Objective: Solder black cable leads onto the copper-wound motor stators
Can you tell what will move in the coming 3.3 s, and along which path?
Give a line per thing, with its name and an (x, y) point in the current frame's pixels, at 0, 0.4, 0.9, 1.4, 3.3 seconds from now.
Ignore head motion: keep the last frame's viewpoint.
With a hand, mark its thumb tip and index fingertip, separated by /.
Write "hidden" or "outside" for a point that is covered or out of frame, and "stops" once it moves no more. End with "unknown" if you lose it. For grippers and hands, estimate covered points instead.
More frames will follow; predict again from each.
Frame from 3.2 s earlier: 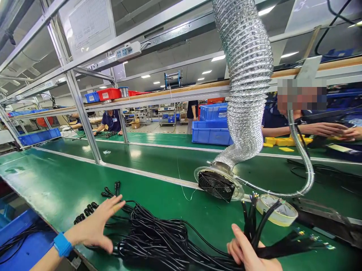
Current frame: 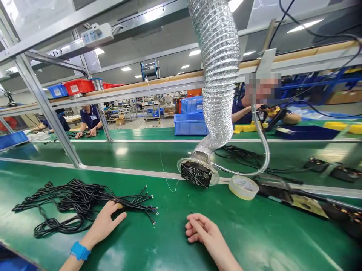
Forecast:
left hand: (124, 212)/(124, 209) (129, 209)/(128, 218) (136, 210)/(132, 223) (122, 199)/(118, 201) (153, 213)/(152, 210)
right hand: (188, 216)/(187, 220) (189, 215)/(188, 219) (190, 215)/(188, 220) (189, 216)/(186, 220) (358, 230)/(361, 218)

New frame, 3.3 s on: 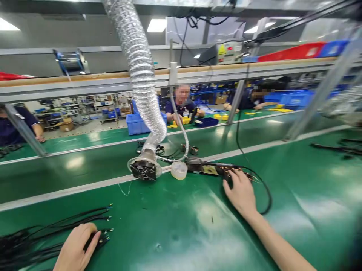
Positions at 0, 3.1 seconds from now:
cluster of copper-wound stators: (235, 177) (161, 216)
left hand: (99, 234)/(99, 231) (100, 230)/(97, 240)
right hand: (225, 178)/(226, 170) (157, 211)/(159, 203)

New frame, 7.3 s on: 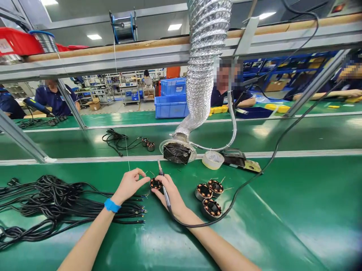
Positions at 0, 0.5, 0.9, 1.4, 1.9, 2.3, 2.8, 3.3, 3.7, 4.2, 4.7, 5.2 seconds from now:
corded soldering iron: (165, 191) (169, 190) (170, 189) (175, 188) (175, 188) (171, 189) (173, 190) (173, 188) (170, 189) (172, 177) (167, 179) (170, 174)
single black cable: hidden hidden hidden hidden hidden hidden hidden (137, 200) (147, 205) (149, 203) stops
left hand: (147, 176)/(143, 180) (151, 174)/(151, 180) (153, 178)/(151, 185) (154, 185)/(152, 190) (156, 190)/(155, 195) (127, 178)/(126, 185) (128, 198)/(126, 197) (137, 198)/(133, 201) (146, 205)/(141, 209) (148, 203)/(144, 206) stops
right hand: (155, 190)/(154, 181) (157, 191)/(157, 182) (157, 192)/(157, 183) (160, 186)/(162, 178) (159, 186)/(162, 178) (157, 188)/(159, 180) (159, 186)/(161, 178) (159, 186)/(161, 177) (156, 188)/(159, 177) (174, 178)/(166, 173) (167, 181)/(163, 179) (172, 176)/(165, 173)

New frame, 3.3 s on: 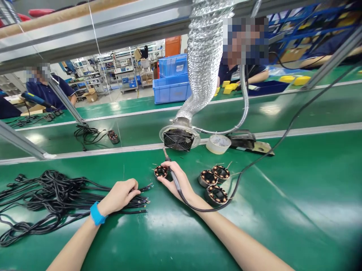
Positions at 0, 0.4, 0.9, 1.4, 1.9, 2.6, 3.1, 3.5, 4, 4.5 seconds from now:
corded soldering iron: (174, 177) (171, 178) (174, 166) (168, 168) (171, 163) (169, 165) (170, 166) (174, 170) (178, 171) (171, 175)
single black cable: (139, 190) (149, 196) (150, 193) (149, 191) (150, 192) (150, 191) (148, 191) (146, 185) (146, 182) (147, 185)
thin solder wire: (123, 167) (123, 167) (123, 167) (123, 167) (123, 167) (123, 167) (123, 167) (123, 167) (138, 159) (133, 162)
left hand: (138, 189)/(134, 192) (147, 195)/(143, 199) (149, 193)/(145, 196) (149, 193)/(145, 196) (149, 193)/(145, 197) (150, 193)/(145, 196) (149, 193)/(145, 196) (148, 188)/(146, 188) (151, 181)/(153, 184) (150, 184)/(151, 188)
right hand: (160, 176)/(161, 167) (157, 178)/(159, 167) (175, 166)/(167, 162) (168, 170)/(165, 168) (173, 165)/(166, 162) (169, 168)/(165, 166) (170, 169)/(166, 168) (172, 169)/(162, 166) (159, 171)/(165, 162) (151, 173)/(159, 164)

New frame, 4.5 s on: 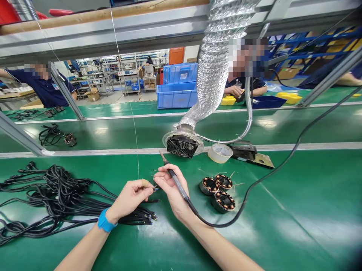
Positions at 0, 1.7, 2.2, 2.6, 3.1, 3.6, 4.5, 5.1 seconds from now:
corded soldering iron: (176, 181) (174, 183) (152, 180) (149, 179) (145, 178) (147, 178) (148, 179) (152, 172)
single black cable: (151, 190) (147, 183) (132, 179) (131, 173) (123, 171) (127, 172) (125, 172) (134, 179)
thin solder wire: (138, 166) (130, 161) (109, 158) (110, 159) (109, 154) (111, 156) (111, 154) (124, 152)
left hand: (154, 189)/(154, 193) (149, 180)/(147, 187) (133, 176)/(134, 181) (129, 174)/(130, 177) (122, 171)/(127, 176) (129, 174)/(131, 176) (127, 172)/(130, 171) (138, 179)/(137, 170)
right hand: (156, 178)/(164, 169) (153, 176)/(164, 168) (132, 171)/(149, 166) unknown

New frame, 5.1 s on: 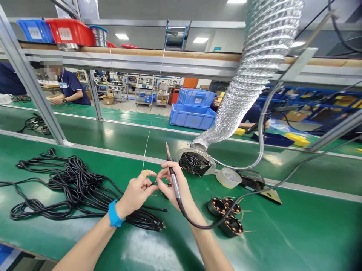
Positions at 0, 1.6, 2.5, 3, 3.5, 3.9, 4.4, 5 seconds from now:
corded soldering iron: (174, 181) (152, 208) (146, 213) (150, 210) (149, 210) (148, 211) (150, 214) (155, 213)
single black cable: (154, 184) (132, 206) (126, 214) (128, 205) (128, 205) (127, 206) (127, 205) (134, 207)
left hand: (157, 185)/(156, 176) outside (89, 209)/(87, 202) (127, 201)/(125, 202) (126, 203)/(124, 203) (128, 206)/(124, 209) (127, 203)/(124, 205) (134, 202)/(134, 204)
right hand: (159, 179)/(161, 167) (135, 203)/(141, 196) (132, 211)/(133, 206) (135, 210)/(136, 204) (135, 210)/(136, 204) (134, 212)/(134, 206) (136, 216)/(137, 207) (142, 209)/(144, 204)

